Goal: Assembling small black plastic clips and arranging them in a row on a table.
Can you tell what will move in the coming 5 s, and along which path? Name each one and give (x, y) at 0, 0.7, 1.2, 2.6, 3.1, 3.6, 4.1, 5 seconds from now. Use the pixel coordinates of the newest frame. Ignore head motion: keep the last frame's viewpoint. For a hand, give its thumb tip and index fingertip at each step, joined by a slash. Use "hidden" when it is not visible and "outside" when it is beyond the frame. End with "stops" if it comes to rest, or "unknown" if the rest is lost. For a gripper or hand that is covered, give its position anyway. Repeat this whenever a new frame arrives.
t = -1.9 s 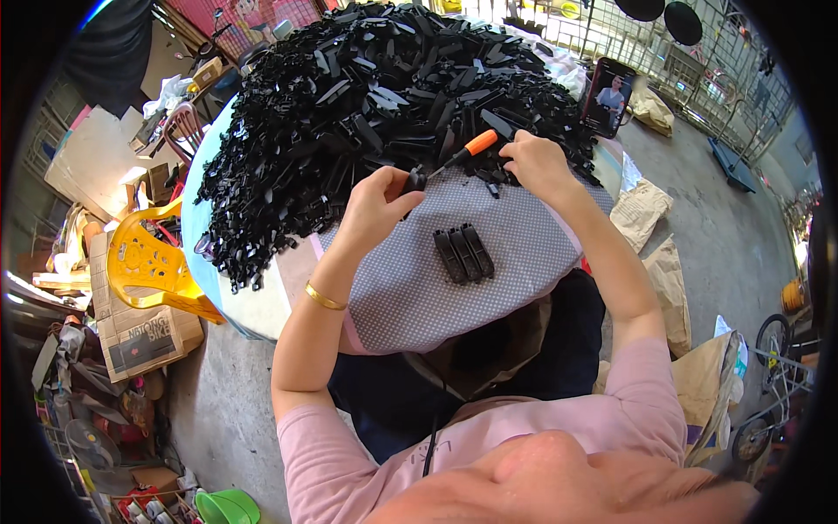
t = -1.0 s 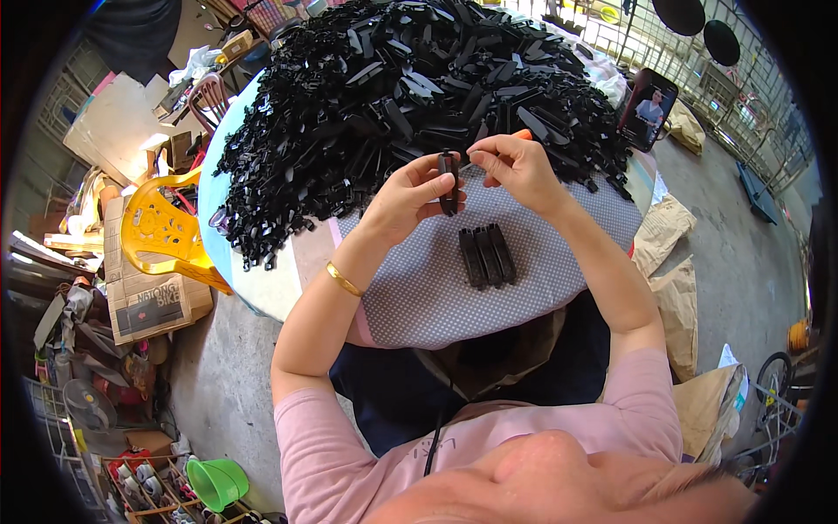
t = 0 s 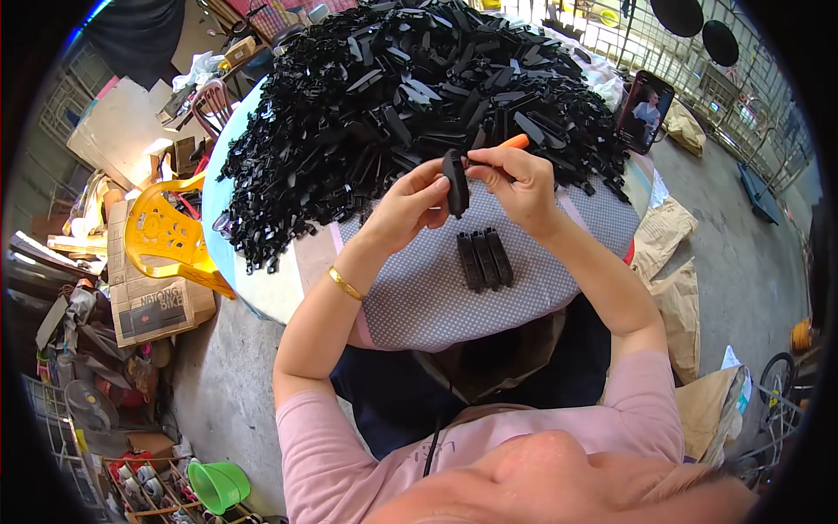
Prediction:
black plastic clip: (456, 183) (460, 189) (473, 161) (510, 256) stops
black plastic clip: hidden hidden hidden (439, 175) (433, 168) (450, 194) (455, 186) (475, 166)
left hand: (446, 181)/(462, 168) (453, 184)/(459, 160) (454, 179)/(455, 150) (417, 163)/(423, 151) (412, 167)/(417, 147) (446, 179)/(457, 168) (453, 182)/(458, 159) (432, 165)/(437, 145)
right hand: (472, 175)/(469, 158) (466, 183)/(466, 162) (482, 181)/(479, 144) (476, 169)/(468, 155) (462, 174)/(452, 165) (463, 173)/(454, 166) (473, 167)/(473, 158) (483, 187)/(478, 145)

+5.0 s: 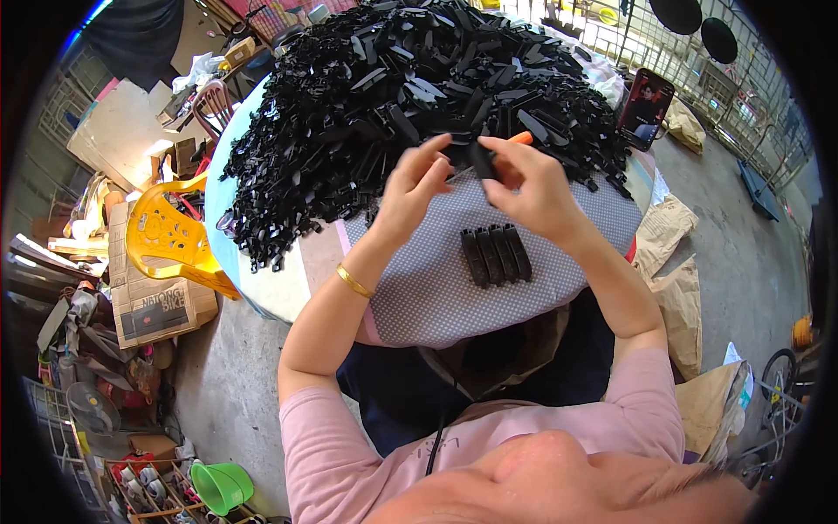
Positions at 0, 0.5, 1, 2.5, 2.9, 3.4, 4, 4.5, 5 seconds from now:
black plastic clip: (482, 162) (533, 249) stops
black plastic clip: hidden hidden (429, 165) (450, 168) (456, 167) (456, 179) (497, 160) (543, 243) (540, 247)
left hand: (438, 161)/(442, 142) (422, 174)/(420, 144) (429, 173)/(427, 155) (430, 161)/(448, 153) (438, 169)/(448, 160) (442, 167)/(455, 156) (458, 173)/(466, 160) (495, 242)/(505, 223) (492, 223)/(493, 199)
right hand: (489, 183)/(484, 142) (532, 251)/(523, 224) (539, 180)/(537, 171) (501, 151)/(490, 139) (453, 159)/(446, 149) (464, 166)/(459, 152) (496, 180)/(491, 147) (537, 232)/(537, 219) (554, 135)/(559, 121)

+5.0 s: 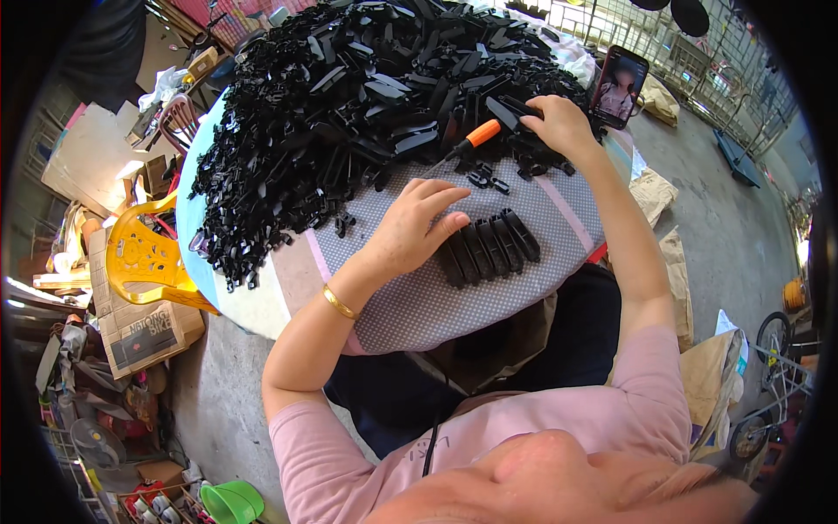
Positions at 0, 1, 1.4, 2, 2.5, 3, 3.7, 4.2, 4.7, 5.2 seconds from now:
black plastic clip: (521, 107) (426, 185) (427, 189) (427, 187) (435, 192) (435, 196) (543, 216) (532, 236) stops
black plastic clip: hidden hidden hidden hidden hidden hidden (373, 173) (374, 144) (409, 176) (421, 186)
left hand: (464, 220)/(463, 194) (413, 175)/(431, 171) (415, 176)/(443, 172) (447, 194)/(432, 161) (424, 176)/(441, 163) (429, 184)/(439, 165) (374, 182)/(353, 164) (381, 151)/(376, 141) (403, 163)/(418, 154) (411, 170)/(432, 156)
right hand: (523, 120)/(526, 105) (570, 162)/(570, 155) (561, 172)/(565, 164) (447, 176)/(446, 165) (452, 177)/(454, 168) (440, 207)/(438, 173) (545, 230)/(543, 206) (558, 170)/(557, 164) (553, 165)/(555, 149) (450, 173)/(448, 163)

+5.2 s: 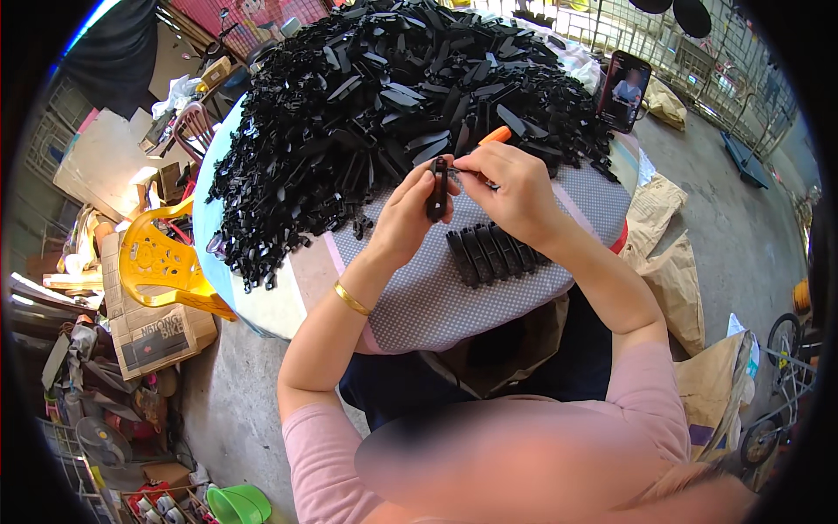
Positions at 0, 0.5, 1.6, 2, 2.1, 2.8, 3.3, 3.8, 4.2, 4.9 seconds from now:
black plastic clip: (437, 189) (443, 193) (559, 236) stops
black plastic clip: hidden hidden (399, 175) (417, 175) (423, 177) (429, 177) (442, 192) (457, 200) (464, 200) (458, 205)
left hand: (428, 173)/(447, 160) (438, 177)/(452, 164) (408, 182)/(391, 166) (427, 182)/(420, 164) (432, 184)/(425, 166) (417, 167)/(438, 161) (428, 175)/(452, 169) (444, 185)/(463, 173) (458, 193)/(465, 173) (453, 193)/(460, 171)
right hand: (465, 176)/(463, 166) (456, 192)/(451, 170) (555, 175)/(554, 168) (551, 155)/(550, 149) (550, 157)/(550, 151) (543, 155)/(547, 155) (574, 166)/(574, 161) (508, 171)/(504, 160) (476, 182)/(477, 173) (465, 204)/(462, 178)

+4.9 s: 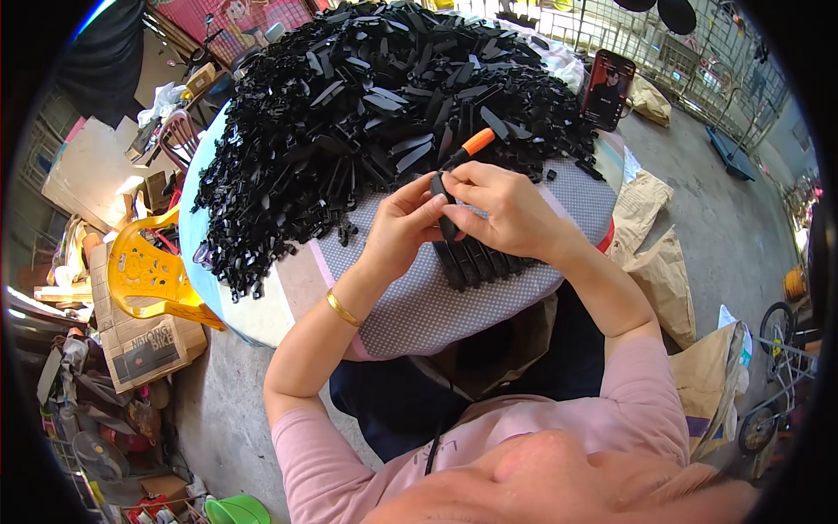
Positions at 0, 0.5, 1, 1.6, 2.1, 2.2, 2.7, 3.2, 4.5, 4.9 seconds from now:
black plastic clip: (444, 208) (542, 186) (555, 228) stops
black plastic clip: hidden hidden hidden (492, 152) (453, 216) (443, 205) (447, 197) (455, 205) (512, 173) (560, 217)
left hand: (439, 197)/(445, 174) (449, 198)/(456, 180) (472, 230)/(473, 211) (456, 202)/(456, 183) (441, 206)/(458, 210) (441, 200)/(454, 198) (435, 190)/(452, 180) (451, 202)/(458, 170) (467, 221)/(456, 158) (424, 165)/(415, 144)
right hand: (451, 207)/(448, 181) (544, 202)/(539, 168) (544, 170)/(544, 156) (511, 152)/(502, 158) (495, 199)/(483, 178) (530, 168)/(525, 149) (539, 178)/(537, 167) (473, 186)/(469, 174) (523, 187)/(518, 161) (560, 214)/(560, 203)

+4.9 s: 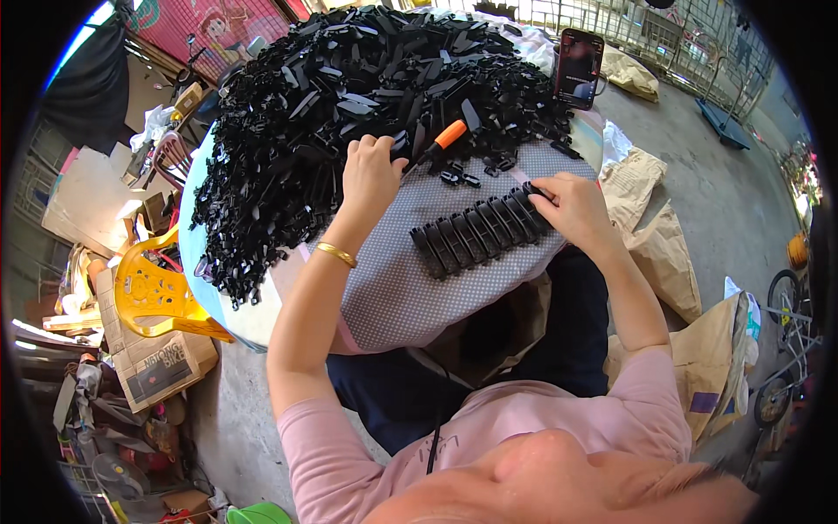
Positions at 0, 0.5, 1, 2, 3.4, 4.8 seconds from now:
black plastic clip: (397, 145) (389, 150) (411, 157) (466, 186) (552, 196) hidden
black plastic clip: hidden hidden hidden hidden (378, 171) (450, 187)
left hand: (400, 162)/(390, 143) (388, 149)/(389, 141) (404, 149)/(415, 141) (458, 184)/(470, 161) (368, 182)/(369, 171) (448, 181)/(455, 159)
right hand: (537, 196)/(537, 185) (516, 147)/(511, 139) (522, 155)/(510, 148) (474, 173)/(468, 158) (545, 174)/(541, 166) (469, 184)/(461, 167)

